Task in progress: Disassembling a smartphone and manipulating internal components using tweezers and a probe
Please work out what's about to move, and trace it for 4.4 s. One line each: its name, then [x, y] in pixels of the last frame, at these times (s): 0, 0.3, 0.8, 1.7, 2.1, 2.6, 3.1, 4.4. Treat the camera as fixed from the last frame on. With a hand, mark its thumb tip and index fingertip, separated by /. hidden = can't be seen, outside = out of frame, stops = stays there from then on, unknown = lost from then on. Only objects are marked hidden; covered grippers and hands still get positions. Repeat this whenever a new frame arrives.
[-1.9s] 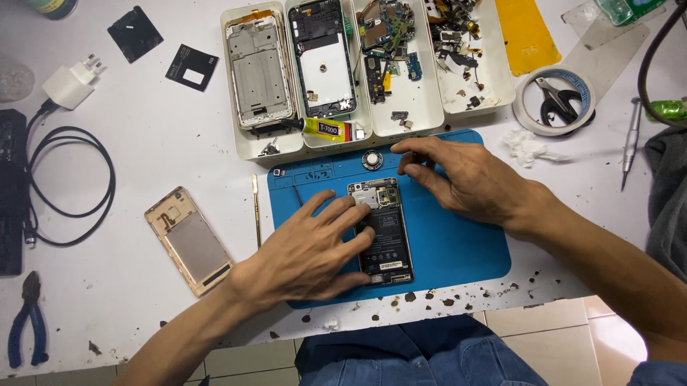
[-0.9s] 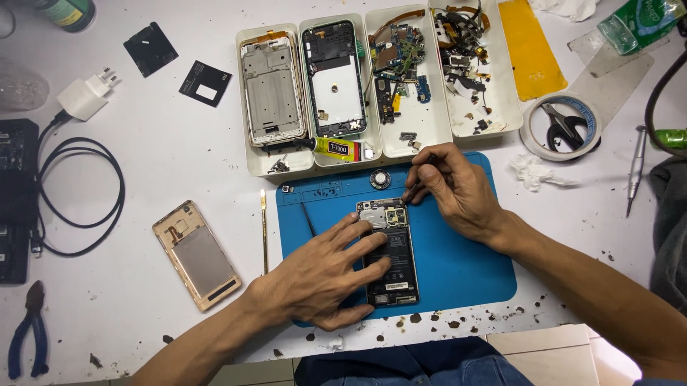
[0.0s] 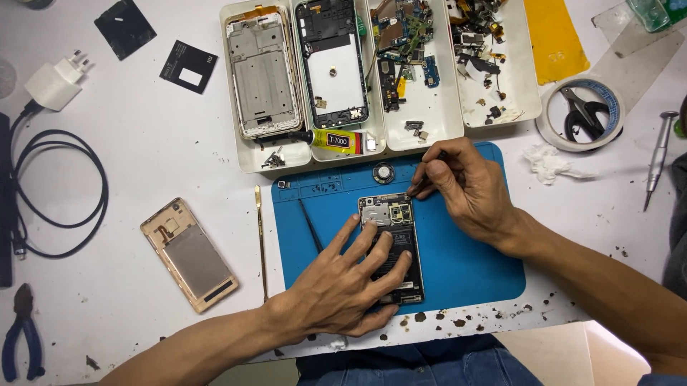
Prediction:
right hand: [430, 165]/[426, 159] [429, 167]/[424, 158] [427, 171]/[422, 161] [425, 173]/[421, 163] [425, 174]/[421, 165] [423, 176]/[419, 167] [418, 186]/[415, 180] [408, 194]/[401, 175]

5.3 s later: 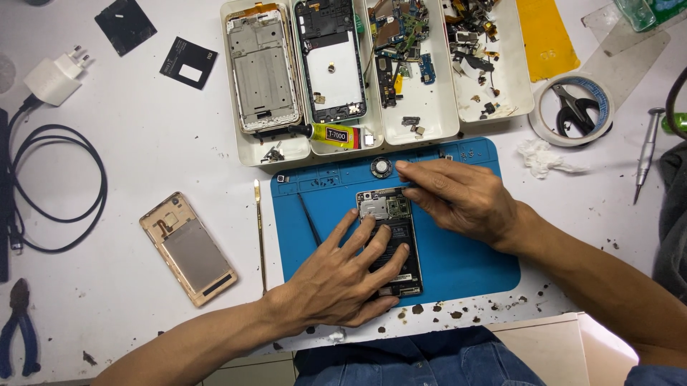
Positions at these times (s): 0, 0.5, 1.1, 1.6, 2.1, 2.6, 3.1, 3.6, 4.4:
right hand: [407, 192]/[401, 167] [405, 192]/[404, 170] [402, 196]/[404, 186] [405, 191]/[403, 179] [403, 193]/[400, 176] [406, 196]/[403, 180] [406, 191]/[403, 180] [408, 191]/[404, 169] [408, 190]/[404, 174]

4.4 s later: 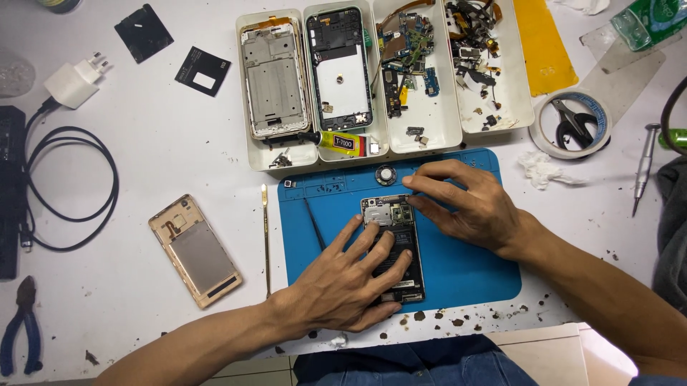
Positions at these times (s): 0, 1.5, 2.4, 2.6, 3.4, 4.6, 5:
right hand: [412, 196]/[409, 180] [416, 201]/[427, 189] [418, 201]/[422, 189] [415, 203]/[428, 189] [415, 199]/[426, 190] stops

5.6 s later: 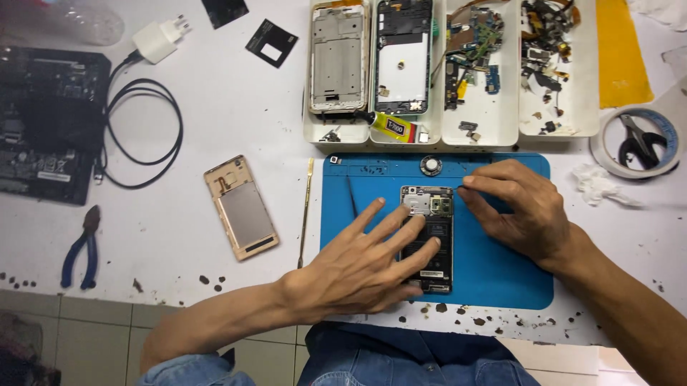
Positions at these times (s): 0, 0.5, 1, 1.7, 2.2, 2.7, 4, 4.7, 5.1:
black tweezers: [352, 199] [352, 199] [369, 232] [411, 177] [414, 190] stops
left hand: [420, 287]/[433, 238] [307, 227]/[318, 204] [352, 217]/[368, 217] [396, 176]/[408, 172] [391, 186]/[399, 185] [391, 190]/[402, 185] stops
right hand: [460, 192]/[470, 182] [457, 195]/[466, 185] [464, 192]/[462, 185] [467, 194]/[461, 185] [463, 190]/[461, 187] [463, 190]/[457, 189] [468, 185]/[460, 177] stops

